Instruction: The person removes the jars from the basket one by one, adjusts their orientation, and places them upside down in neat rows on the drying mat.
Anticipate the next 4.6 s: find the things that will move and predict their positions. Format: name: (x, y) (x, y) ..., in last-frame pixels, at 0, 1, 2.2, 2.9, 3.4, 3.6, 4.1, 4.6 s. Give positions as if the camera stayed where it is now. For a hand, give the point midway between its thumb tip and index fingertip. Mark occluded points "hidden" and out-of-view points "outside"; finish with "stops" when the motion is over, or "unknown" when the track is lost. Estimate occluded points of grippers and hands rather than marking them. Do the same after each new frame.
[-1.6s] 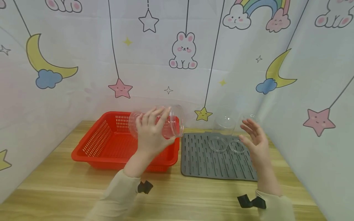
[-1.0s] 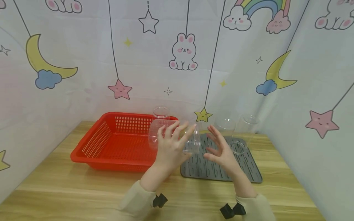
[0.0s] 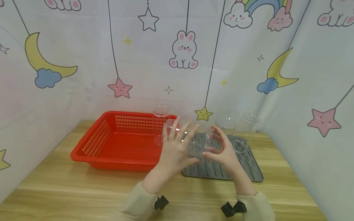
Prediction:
wide clear plastic jar: (188, 138) (193, 128) (192, 128) (192, 121) (195, 124) (196, 127) (196, 130) (196, 130)
left hand: (196, 143) (167, 120) (171, 121) (181, 116) (189, 119) (191, 120) (192, 123) (193, 124)
right hand: (204, 138) (210, 134) (210, 133) (262, 131) (264, 144) (259, 150) (257, 153) (254, 157)

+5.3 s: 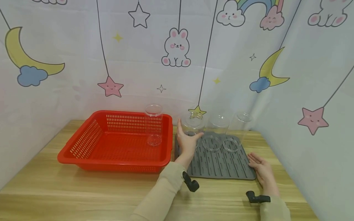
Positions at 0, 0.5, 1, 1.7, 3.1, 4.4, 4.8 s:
left hand: (188, 124) (188, 123) (188, 122) (190, 117) (147, 108) (153, 118) (149, 115)

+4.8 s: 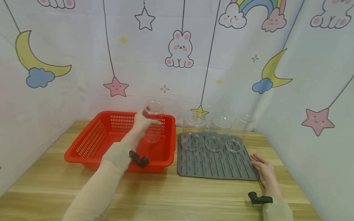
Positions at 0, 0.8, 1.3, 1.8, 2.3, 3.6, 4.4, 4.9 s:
tall slim clear plastic jar: (154, 122) (158, 116) (170, 131) (178, 142) (179, 140) (190, 125) (188, 127) (193, 127)
left hand: (152, 114) (162, 112) (181, 128) (190, 139) (192, 140) (164, 118) (167, 121) (172, 119)
right hand: (249, 156) (256, 133) (221, 133) (200, 138) (199, 140) (211, 133) (208, 134) (214, 133)

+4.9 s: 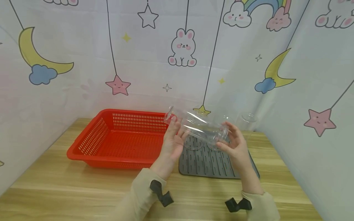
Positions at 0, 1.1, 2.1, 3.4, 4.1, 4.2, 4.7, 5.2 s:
tall slim clear plastic jar: (196, 126) (228, 132) (244, 148) (251, 151) stops
left hand: (174, 118) (218, 126) (237, 140) (248, 140) (250, 139) (249, 139) (248, 138) (233, 138)
right hand: (217, 132) (259, 144) (251, 156) (250, 158) (250, 158) (250, 158) (250, 157) (263, 152)

